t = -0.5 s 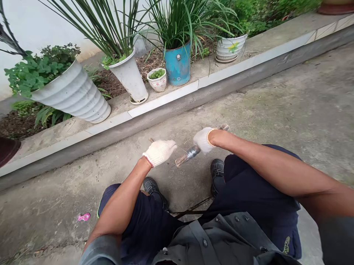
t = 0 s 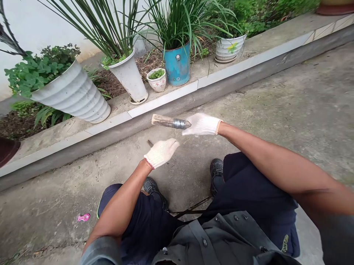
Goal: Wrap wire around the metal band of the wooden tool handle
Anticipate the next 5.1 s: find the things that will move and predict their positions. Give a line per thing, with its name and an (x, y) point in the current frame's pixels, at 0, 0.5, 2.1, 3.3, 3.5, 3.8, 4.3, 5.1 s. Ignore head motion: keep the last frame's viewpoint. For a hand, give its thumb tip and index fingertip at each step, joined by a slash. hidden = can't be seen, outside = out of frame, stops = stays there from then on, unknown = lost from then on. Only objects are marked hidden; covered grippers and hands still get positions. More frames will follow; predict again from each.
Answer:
long wooden handle with wire coil: (183, 124) (191, 155) hidden (180, 127) (190, 127) (192, 154) (187, 144) (179, 127)
short wooden stick with wire: (150, 144) (145, 146) (156, 167) (153, 175) (155, 175) (153, 175) (155, 174) (158, 174)
thin metal wire: (176, 135) (180, 149) (180, 149) (175, 136) (178, 139) (179, 152) (173, 133) (175, 137)
left hand: (176, 146)/(175, 149) (173, 144)/(171, 148) (172, 144)/(170, 148) (175, 144)/(174, 150) (175, 147)/(173, 152) (172, 148)/(172, 152) (174, 145)/(173, 152) (178, 146)/(175, 157)
right hand: (182, 134)/(189, 132) (203, 159)/(203, 154) unknown

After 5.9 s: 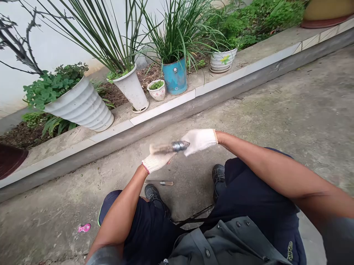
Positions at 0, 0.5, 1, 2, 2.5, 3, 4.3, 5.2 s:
long wooden handle with wire coil: (179, 146) (178, 142) (176, 138) (178, 133) (190, 162) (183, 130) (187, 164) (182, 155)
short wooden stick with wire: (159, 183) (160, 183) (162, 183) (163, 186) (162, 189) (165, 186) stops
thin metal wire: (178, 153) (178, 153) (173, 145) (174, 142) (178, 156) (177, 143) (177, 156) (179, 150)

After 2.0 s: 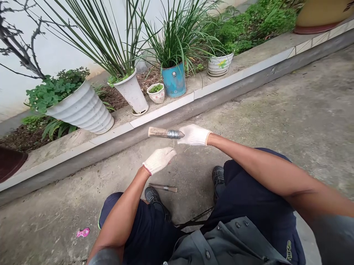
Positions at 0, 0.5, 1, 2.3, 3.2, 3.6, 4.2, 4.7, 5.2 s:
long wooden handle with wire coil: (178, 135) (190, 164) (182, 132) (187, 165) (182, 156) (192, 135) (178, 135) (189, 162) (180, 131)
thin metal wire: (174, 144) (178, 157) (177, 144) (177, 158) (179, 152) (180, 149) (175, 144) (178, 157) (175, 143)
right hand: (178, 143)/(183, 139) (202, 164)/(199, 160) (186, 138)/(187, 136) (198, 166)/(196, 162) (192, 161)/(192, 156) (195, 140)/(192, 138) (182, 142)/(185, 139) (200, 162)/(197, 160) (183, 139)/(185, 136)

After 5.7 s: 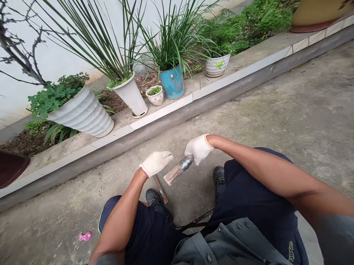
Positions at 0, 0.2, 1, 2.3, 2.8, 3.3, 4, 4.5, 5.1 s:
long wooden handle with wire coil: (186, 163) (174, 139) (176, 150) (185, 137) (179, 155) (193, 144) (180, 133) (185, 165) (194, 149)
short wooden stick with wire: (160, 188) (163, 189) (165, 186) (164, 192) (163, 193) (168, 188) (165, 193) (165, 193) (167, 189)
thin metal wire: (176, 158) (172, 147) hidden (175, 149) (177, 151) (179, 153) (176, 145) (176, 159) (179, 154)
right hand: (197, 164)/(196, 160) (177, 149)/(182, 145) (184, 158)/(186, 153) (190, 142)/(188, 140) (189, 161)/(190, 156) (196, 148)/(193, 146) (184, 141)/(186, 138) (195, 166)/(194, 162) (200, 152)/(196, 150)

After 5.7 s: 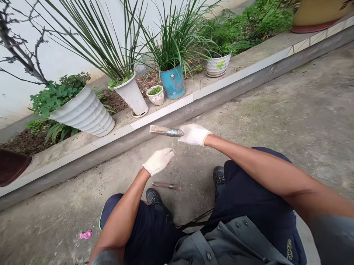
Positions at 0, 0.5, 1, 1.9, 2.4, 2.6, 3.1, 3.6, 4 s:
long wooden handle with wire coil: (177, 133) (188, 166) (187, 137) (187, 135) (182, 164) (173, 139) (192, 159) (174, 142) (193, 147)
short wooden stick with wire: (167, 185) (167, 193) (168, 193) (169, 189) (169, 187) (168, 186) (168, 186) (168, 186) (168, 190)
thin metal wire: (173, 143) (178, 160) (177, 150) (176, 147) (177, 160) (172, 146) (179, 159) (172, 150) (179, 155)
right hand: (180, 141)/(183, 138) (199, 165)/(197, 162) (190, 142)/(189, 140) (189, 138)/(188, 137) (193, 165)/(192, 162) (177, 148)/(181, 144) (198, 160)/(195, 159) (180, 151)/(184, 148) (194, 152)/(192, 150)

